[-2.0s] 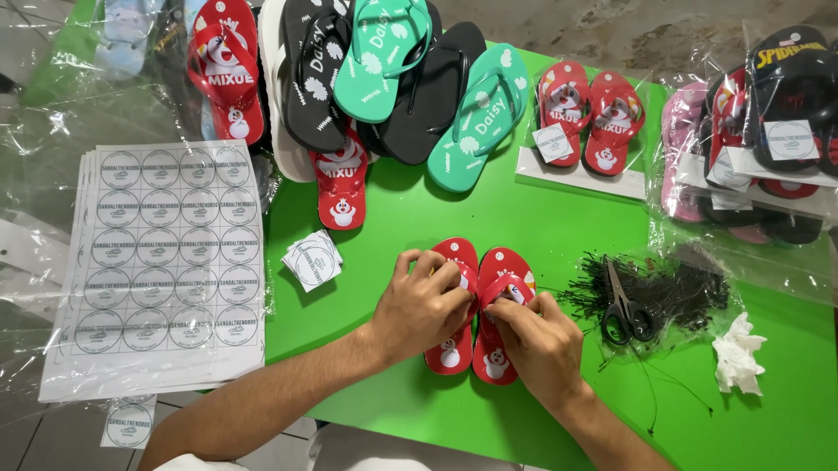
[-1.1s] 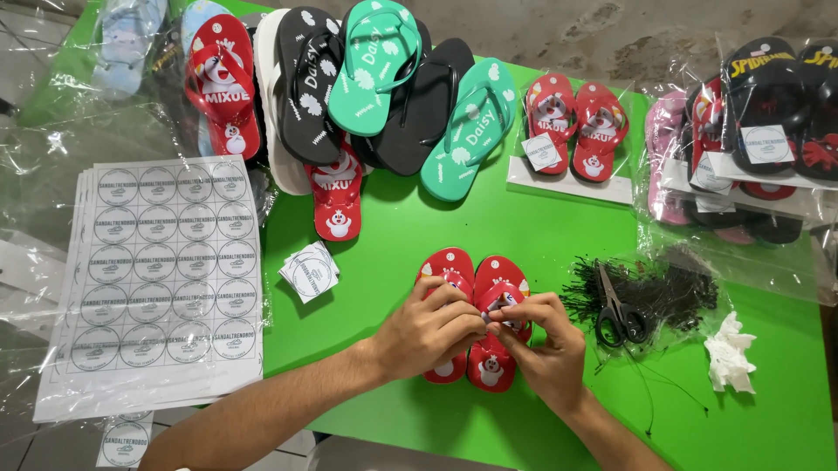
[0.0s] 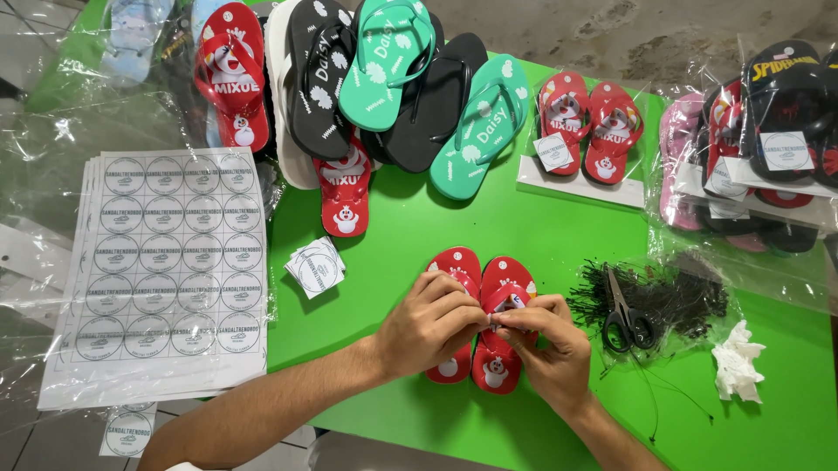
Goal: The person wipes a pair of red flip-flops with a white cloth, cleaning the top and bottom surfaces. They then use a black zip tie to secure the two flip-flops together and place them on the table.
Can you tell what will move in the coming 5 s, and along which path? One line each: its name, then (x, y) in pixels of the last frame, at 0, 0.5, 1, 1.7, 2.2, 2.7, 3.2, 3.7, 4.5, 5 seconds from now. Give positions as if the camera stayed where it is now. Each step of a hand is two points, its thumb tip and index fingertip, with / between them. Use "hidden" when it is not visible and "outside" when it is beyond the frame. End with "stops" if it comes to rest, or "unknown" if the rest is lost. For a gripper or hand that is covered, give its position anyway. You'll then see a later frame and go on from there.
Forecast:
right hand: (498, 332)/(501, 316) (496, 329)/(497, 320) (507, 322)/(507, 317) (517, 326)/(508, 327) (502, 326)/(515, 298) (497, 334)/(521, 320) (495, 335)/(518, 324) (495, 336)/(510, 328) (495, 333)/(498, 326) (496, 334)/(499, 327)

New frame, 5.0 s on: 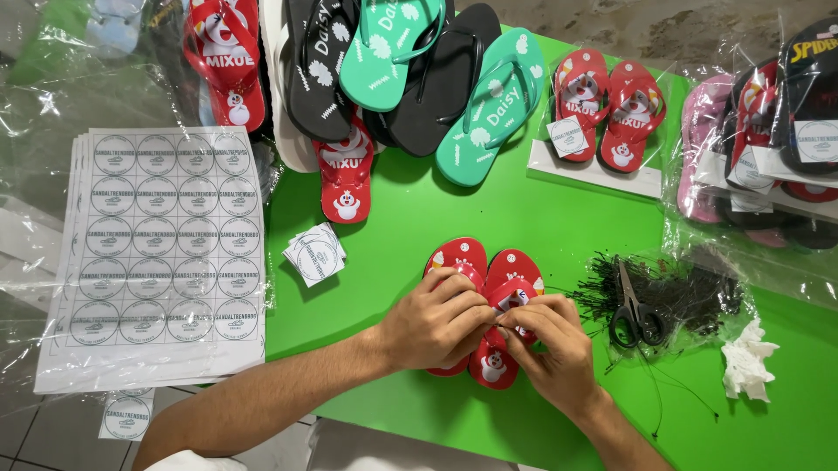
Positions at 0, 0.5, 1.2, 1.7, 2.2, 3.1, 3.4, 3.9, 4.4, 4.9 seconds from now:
black zip tie: (498, 317) (496, 318) (497, 317) (486, 315) (476, 313) hidden hidden hidden (476, 347) (476, 347)
left hand: (490, 319)/(487, 314) (492, 326)/(487, 317) (490, 325)/(488, 316) (475, 309)/(471, 306) (456, 285)/(454, 271) (466, 289)/(468, 277) (463, 292)/(476, 277) (466, 290)/(463, 279) (480, 306)/(449, 303) (357, 267)/(345, 238)
right hand: (501, 330)/(504, 323) (497, 330)/(501, 326) (495, 334)/(502, 324) (511, 334)/(514, 341) (531, 314)/(531, 292) (523, 318)/(524, 294) (523, 303)/(518, 292) (540, 351)/(540, 316) (607, 409)/(610, 375) (564, 398)/(562, 375)

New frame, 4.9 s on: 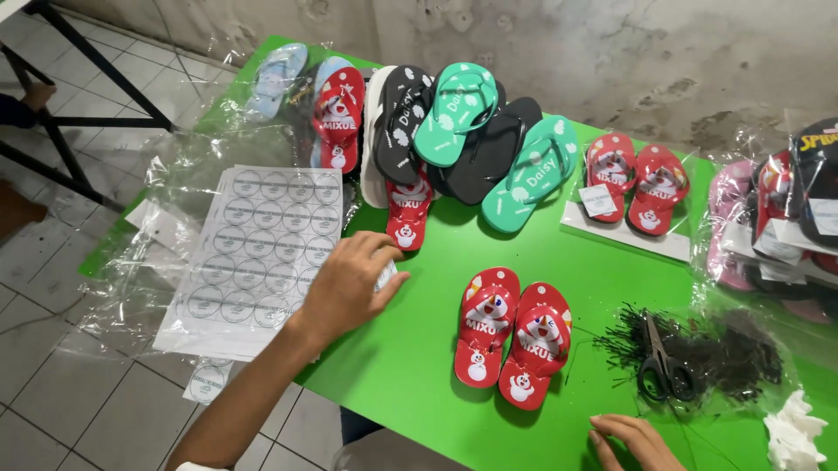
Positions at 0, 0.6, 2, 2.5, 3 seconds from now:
clear plastic bag with white header: (164, 235) (164, 235) (182, 222) hidden hidden
left hand: (409, 277)/(403, 254) (324, 287)/(295, 249) (145, 194)/(146, 197) unknown
right hand: (590, 444)/(588, 421) (512, 384)/(497, 367) (328, 364)/(297, 324) (322, 360)/(292, 320) (381, 347)/(352, 294)

